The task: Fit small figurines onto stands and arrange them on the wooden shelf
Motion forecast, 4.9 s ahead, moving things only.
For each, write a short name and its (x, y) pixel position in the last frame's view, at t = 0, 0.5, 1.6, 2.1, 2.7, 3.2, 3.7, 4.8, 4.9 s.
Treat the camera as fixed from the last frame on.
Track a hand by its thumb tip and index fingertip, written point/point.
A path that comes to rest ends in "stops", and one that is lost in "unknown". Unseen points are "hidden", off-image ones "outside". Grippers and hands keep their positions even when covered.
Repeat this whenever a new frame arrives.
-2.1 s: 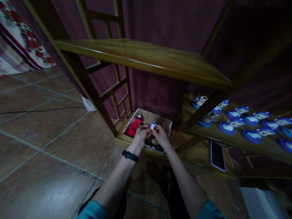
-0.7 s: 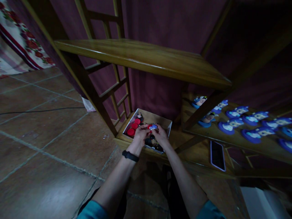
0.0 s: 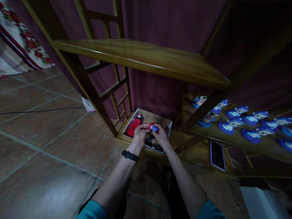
blue and white figurine on red stand: (154, 128) (154, 128) (152, 126) (153, 126) (153, 127) (153, 127) (154, 134) (270, 134) (272, 135)
left hand: (151, 130)/(150, 125) (151, 130)/(150, 126) (152, 129)/(151, 125) (152, 128)/(150, 126) (152, 129)/(150, 127) (151, 129)/(148, 127) (147, 127)/(147, 125) (145, 128)/(145, 124) (145, 128)/(145, 124)
right hand: (153, 131)/(153, 126) (153, 130)/(153, 125) (156, 125)/(153, 126) (152, 129)/(153, 125) (153, 128)/(152, 126) (153, 129)/(153, 126) (153, 137)/(153, 131) (277, 137)/(274, 127) (281, 139)/(279, 127)

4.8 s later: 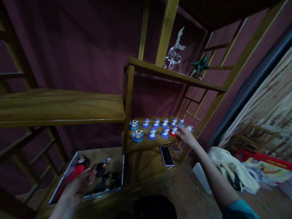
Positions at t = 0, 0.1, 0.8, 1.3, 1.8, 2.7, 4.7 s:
black-haired figurine with red-ribboned buns: hidden hidden hidden hidden hidden (100, 168) (109, 163)
left hand: (92, 175)/(91, 169) (91, 174)/(91, 169) (92, 172)/(91, 167) (82, 172)/(81, 169) (72, 174)/(72, 171) (97, 173)/(95, 172) (101, 179)/(99, 178)
right hand: (175, 132)/(173, 127) (176, 132)/(174, 126) outside (107, 173)/(104, 175) (106, 180)/(104, 177) (105, 167)/(106, 164) (108, 166)/(108, 161)

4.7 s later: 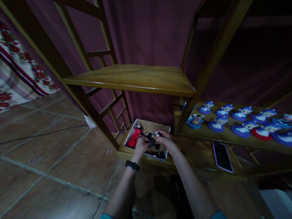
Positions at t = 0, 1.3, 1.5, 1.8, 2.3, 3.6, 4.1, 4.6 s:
black-haired figurine with red-ribboned buns: (158, 134) (156, 134) (155, 134) (155, 134) (154, 132) (149, 139) (118, 89) (167, 64)
round black stand: (151, 142) (150, 138) (150, 138) (150, 138) (153, 137) (150, 143) (130, 98) (165, 75)
left hand: (150, 144)/(149, 142) (152, 138)/(150, 137) (151, 138)/(150, 137) (151, 138)/(150, 137) (150, 136)/(149, 136) (155, 146)/(153, 142) (146, 107)/(136, 94) (182, 73)/(175, 70)
right hand: (157, 137)/(156, 132) (155, 138)/(154, 131) (155, 138)/(153, 131) (156, 139)/(153, 131) (157, 135)/(158, 125) (154, 139)/(151, 138) (159, 139)/(155, 138) (157, 141)/(156, 139)

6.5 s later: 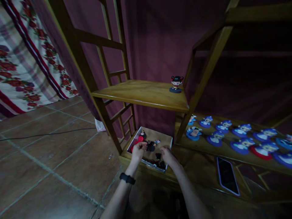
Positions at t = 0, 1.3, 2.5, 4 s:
left hand: (147, 146)/(147, 146) (151, 152)/(153, 148) (150, 146)/(154, 148) (151, 150)/(148, 149)
right hand: (163, 153)/(158, 151) (158, 147)/(158, 142) (162, 145)/(164, 142) (153, 147)/(156, 142)

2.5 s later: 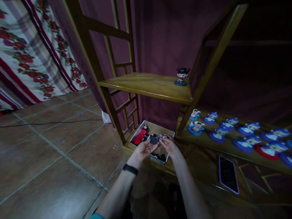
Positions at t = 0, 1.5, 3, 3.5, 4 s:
small black-haired figurine: (163, 137) (157, 138) hidden (158, 144) (156, 139)
left hand: (152, 139)/(155, 140) (152, 142)/(149, 141) (154, 147)/(159, 141) (152, 147)/(158, 139) (155, 145)/(155, 141)
right hand: (163, 139)/(165, 136) (155, 140)/(158, 135) unknown

